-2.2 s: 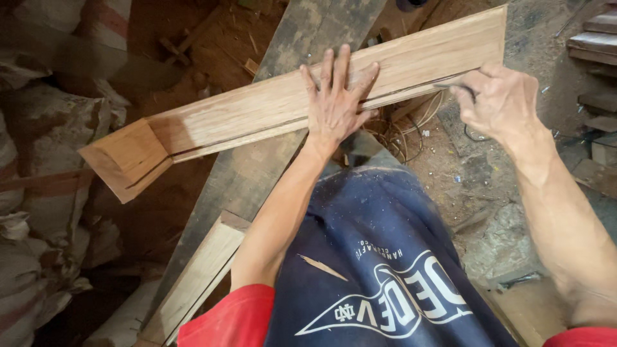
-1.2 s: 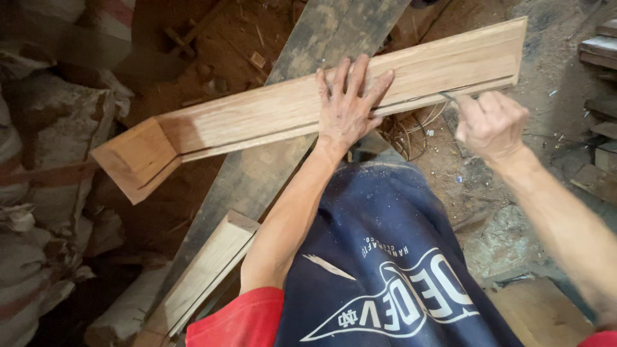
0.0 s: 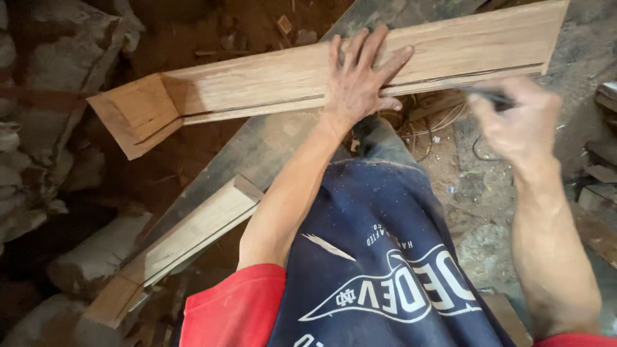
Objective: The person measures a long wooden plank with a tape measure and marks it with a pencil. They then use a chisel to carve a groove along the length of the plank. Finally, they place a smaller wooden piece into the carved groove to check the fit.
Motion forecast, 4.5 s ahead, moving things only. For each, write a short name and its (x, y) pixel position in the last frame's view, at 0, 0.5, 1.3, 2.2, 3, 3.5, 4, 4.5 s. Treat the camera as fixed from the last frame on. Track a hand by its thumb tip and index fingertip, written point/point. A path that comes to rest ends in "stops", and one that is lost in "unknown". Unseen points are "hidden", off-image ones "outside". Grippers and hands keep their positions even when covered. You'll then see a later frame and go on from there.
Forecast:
thin metal chisel: (485, 93) (437, 89) (437, 91) (442, 77) (431, 79) (473, 75) (463, 79) (516, 70)
left hand: (396, 113)/(411, 49) (403, 99)/(410, 68) (401, 96)/(406, 84) (400, 98)/(402, 83) (400, 97)/(401, 85) stops
right hand: (476, 95)/(480, 93) (440, 89)/(445, 94) (441, 89)/(447, 95) (454, 78)/(457, 72) (427, 85)/(447, 72) (482, 74)/(487, 71) (473, 82)/(477, 78) (513, 74)/(515, 76)

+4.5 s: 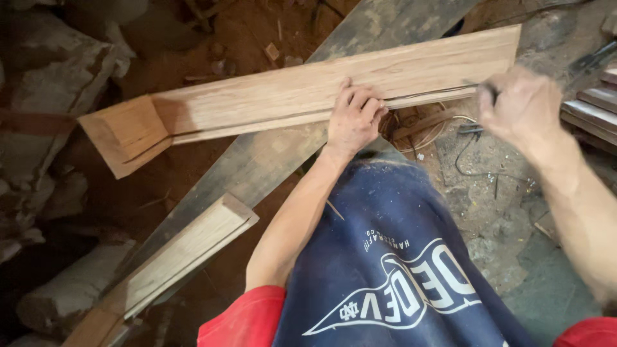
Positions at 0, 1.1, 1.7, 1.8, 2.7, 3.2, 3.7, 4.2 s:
long grooved wooden plank with end block: (299, 94) (318, 90) (312, 89) (313, 87) (298, 98) (287, 98) (311, 97) (299, 103)
thin metal chisel: (484, 88) (461, 102) (457, 106) (457, 101) (418, 113) (426, 102) (433, 90) (422, 81)
left hand: (386, 112)/(381, 105) (396, 117)/(418, 62) (415, 108)/(417, 96) (416, 105)/(416, 98) (360, 84)/(355, 69) (357, 114)/(354, 94) (387, 110)/(386, 95) (367, 92)/(354, 75)
right hand: (482, 91)/(484, 94) (465, 103)/(469, 105) (465, 116)/(454, 119) (462, 112)/(452, 114) (419, 115)/(420, 115) (419, 107)/(422, 108) (429, 96)/(427, 100) (429, 95)/(429, 95)

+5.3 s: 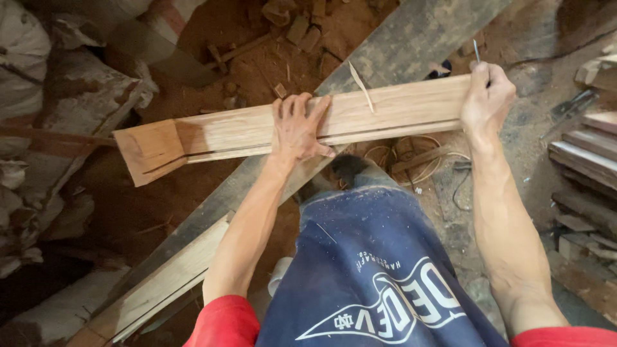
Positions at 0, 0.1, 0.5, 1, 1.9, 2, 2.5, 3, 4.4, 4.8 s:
long grooved wooden plank with end block: (304, 123) (303, 124) (302, 125) (318, 117) (264, 149) stops
thin metal chisel: (478, 58) (483, 57) (433, 44) hidden hidden hidden hidden hidden hidden hidden
long glass pane: hidden hidden hidden hidden hidden hidden hidden hidden outside (158, 285)
left hand: (330, 160)/(328, 98) (330, 160)/(329, 99) (333, 159)/(329, 98) (345, 147)/(334, 94) (244, 218)/(239, 215) (229, 250)/(220, 251) (241, 308)/(244, 304) (269, 318)/(275, 310) outside/(186, 333) (181, 274)/(196, 261)
right hand: (483, 62)/(481, 57) (479, 62)/(481, 53) (431, 49)/(440, 29) (381, 92)/(386, 85) (251, 200)/(254, 194) (237, 232)/(236, 226) (203, 322)/(202, 310) (176, 303)/(170, 289) (182, 304)/(140, 304) (205, 276)/(198, 261)

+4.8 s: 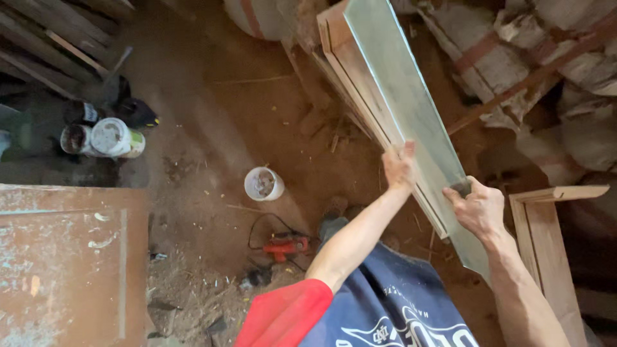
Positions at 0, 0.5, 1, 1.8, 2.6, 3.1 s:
long glass pane: (415, 125) (399, 134) (383, 118) (385, 114) (379, 113) (378, 107)
left hand: (408, 143)/(400, 151) (398, 159)/(388, 150) (402, 163)/(394, 147) (393, 176)/(396, 154) (394, 180)/(394, 153) (393, 180)/(392, 148)
right hand: (444, 191)/(457, 186) (429, 180)/(441, 178) (414, 168)/(426, 166) (413, 157)/(425, 156) (406, 155)/(417, 155) (404, 149)/(414, 147)

